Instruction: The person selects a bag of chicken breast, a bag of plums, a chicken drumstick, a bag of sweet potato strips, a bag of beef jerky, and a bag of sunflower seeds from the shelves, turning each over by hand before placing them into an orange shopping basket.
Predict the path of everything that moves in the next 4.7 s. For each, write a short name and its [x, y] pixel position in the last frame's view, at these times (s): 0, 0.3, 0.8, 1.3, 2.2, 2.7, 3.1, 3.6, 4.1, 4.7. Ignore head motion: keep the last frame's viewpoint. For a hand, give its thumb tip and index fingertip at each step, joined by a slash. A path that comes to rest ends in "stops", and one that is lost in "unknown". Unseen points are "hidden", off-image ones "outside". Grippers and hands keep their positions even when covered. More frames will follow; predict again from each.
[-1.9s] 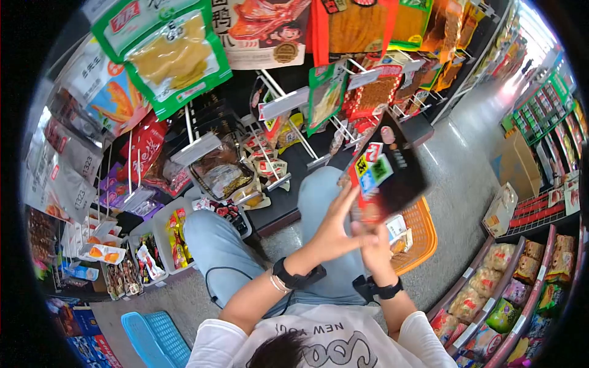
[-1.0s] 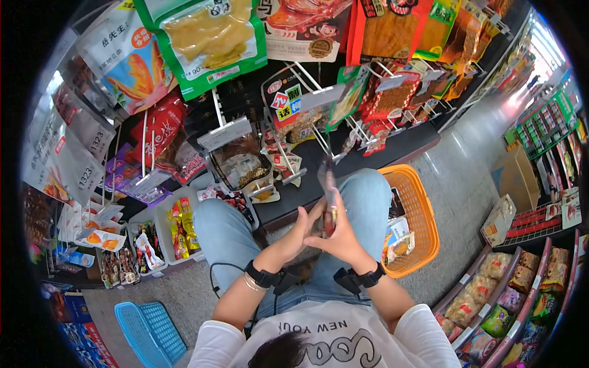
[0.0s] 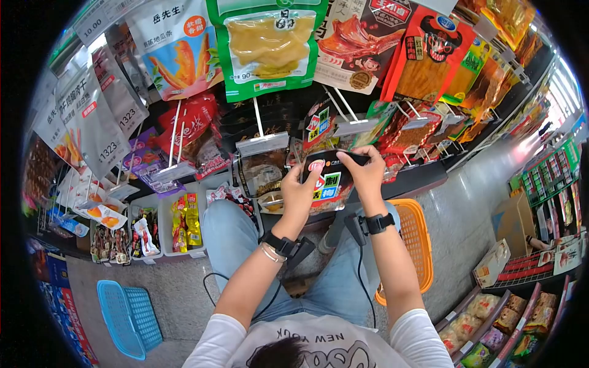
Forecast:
black and red plum bag: [329, 179] [335, 158] [337, 151] [328, 135] stops
black and red plum bag: [395, 233] [395, 233] [395, 233] [395, 233] [395, 233] [395, 233] [395, 233] [396, 226] [433, 240] [360, 220]
left hand: [319, 168]/[317, 164] [326, 145]/[325, 142] [324, 135]/[323, 133] [312, 120]/[317, 120] [356, 186]/[346, 180] [413, 220]/[413, 217] [405, 229]/[404, 229] [407, 232]/[407, 231] [419, 231]/[416, 226] [343, 217]/[342, 212]
right hand: [341, 155]/[354, 156] [350, 132]/[362, 134] [354, 127]/[369, 114] [345, 129]/[368, 101] [404, 186]/[403, 182] [405, 251]/[403, 250] [391, 248]/[393, 251] [391, 240]/[389, 242] [444, 255]/[442, 247] [355, 254]/[354, 239]

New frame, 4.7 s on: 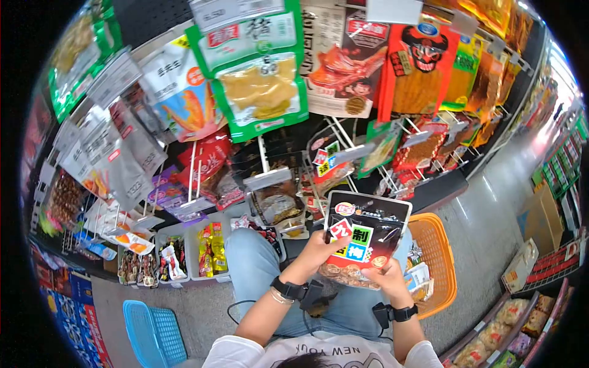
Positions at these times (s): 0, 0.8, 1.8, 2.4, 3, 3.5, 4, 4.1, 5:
black and red plum bag: [362, 241] [332, 237] [338, 247] [343, 200] [343, 178] [340, 174] [340, 169] [339, 166] [334, 161]
left hand: [349, 239]/[349, 234] [320, 243]/[326, 240] [325, 230]/[323, 219] [332, 197]/[330, 192] [329, 170]/[329, 168] [328, 167]/[328, 164] [325, 160]/[325, 157] [324, 159]/[322, 154] [340, 198]/[340, 194]
right hand: [364, 273]/[364, 259] [350, 253]/[369, 232] [350, 252]/[349, 243] [348, 176]/[370, 172] [353, 152]/[371, 146] [353, 152]/[371, 139] [350, 150]/[370, 130] [348, 154]/[371, 130] [355, 194]/[357, 189]

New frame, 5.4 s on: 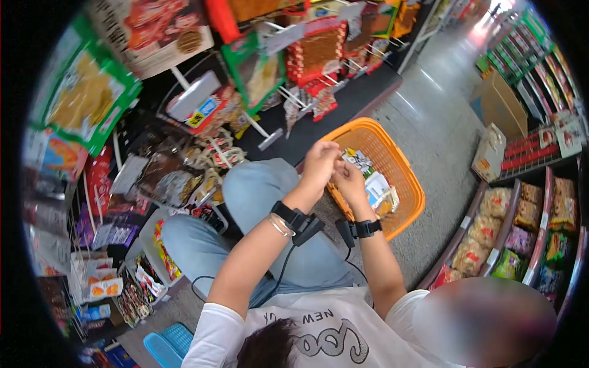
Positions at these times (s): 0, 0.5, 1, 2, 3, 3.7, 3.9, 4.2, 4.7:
packaged chicken drumstick: [389, 202] [389, 202] [387, 204] [333, 176] [198, 218] [215, 244] [224, 250] [222, 237] [217, 218]
left hand: [335, 150]/[338, 147] [346, 177]/[348, 177] [352, 176]/[353, 177] [334, 154]/[334, 150] [195, 197]/[210, 181] [209, 235]/[207, 228] [231, 233]/[229, 216] [229, 221]/[231, 217] [218, 210]/[218, 205]
right hand: [332, 171]/[332, 165] [377, 207]/[379, 208] [365, 210]/[367, 212] [344, 182]/[346, 173] [251, 212]/[248, 197] [249, 221]/[243, 217] [237, 226]/[232, 223] [227, 217]/[227, 211] [219, 201]/[223, 199]

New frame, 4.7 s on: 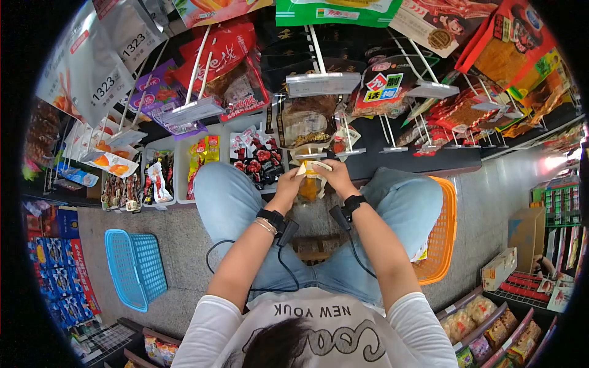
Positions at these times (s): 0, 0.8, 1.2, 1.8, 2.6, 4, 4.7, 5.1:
packaged chicken drumstick: [310, 182] [308, 167] [309, 168] [307, 169] [308, 165] [310, 163] stops
left hand: [304, 174]/[304, 168] [295, 158]/[298, 153] [299, 159]/[301, 155] [294, 163]/[296, 159] [291, 157]/[296, 153] [296, 154]/[299, 151] [316, 176]/[317, 187] [449, 210]/[447, 213]
right hand: [314, 166]/[316, 167] [313, 157]/[313, 152] [313, 158]/[313, 154] [324, 148]/[316, 149] [320, 156]/[314, 153] [321, 151]/[319, 150] [340, 174]/[343, 169] [450, 236]/[449, 229]

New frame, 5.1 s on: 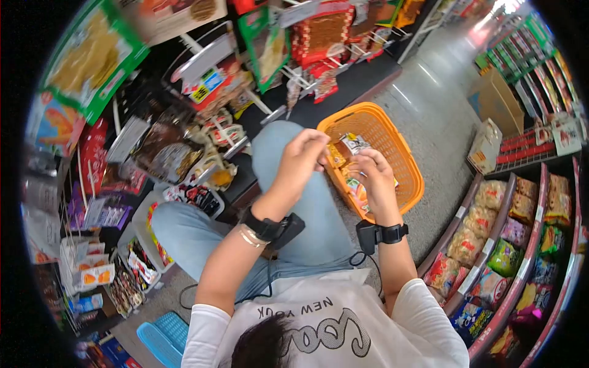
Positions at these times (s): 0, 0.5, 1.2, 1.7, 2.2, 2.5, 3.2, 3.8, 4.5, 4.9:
white and blue sweet potato strips bag: [359, 191] [367, 185] [373, 171] [380, 145] [353, 138] [348, 111] [315, 128] [157, 174] [57, 234] [33, 199]
left hand: [324, 138]/[329, 141] [357, 158]/[357, 160] [357, 151]/[358, 153] [367, 152]/[368, 145] [334, 135]/[333, 131] [367, 174]/[330, 118] [286, 144]/[303, 141] [243, 265]/[151, 187] [56, 240]/[59, 219] unknown
right hand: [363, 159]/[360, 151] [379, 187]/[378, 188] [378, 177]/[382, 182] [399, 159]/[398, 146] [355, 187]/[356, 161] [337, 167]/[349, 142] [336, 165]/[334, 143] [206, 234]/[188, 198] [70, 231]/[64, 194] [43, 187]/[42, 161]

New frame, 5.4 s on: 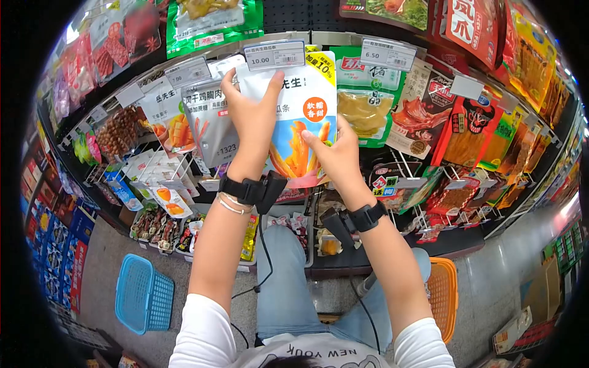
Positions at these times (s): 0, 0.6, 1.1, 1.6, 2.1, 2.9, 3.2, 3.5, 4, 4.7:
white and blue sweet potato strips bag: [293, 122] [295, 123] [296, 113] [293, 114] [291, 112] [296, 96] [287, 104] stops
left hand: [281, 77]/[236, 71] [284, 70]/[262, 66] [278, 65]/[265, 55] [265, 65]/[253, 55] [270, 65]/[256, 55] [298, 93]/[298, 65] [291, 119]/[298, 102] [391, 191]/[397, 187] [449, 282]/[451, 279] [432, 290]/[430, 291]
right hand: [305, 134]/[316, 122] [310, 137]/[321, 125] [309, 129]/[320, 115] [304, 128]/[315, 115] [300, 124]/[312, 112] [297, 119]/[319, 102] [310, 139]/[314, 121] [389, 198]/[392, 192] [470, 289]/[468, 288] [407, 326]/[403, 329]

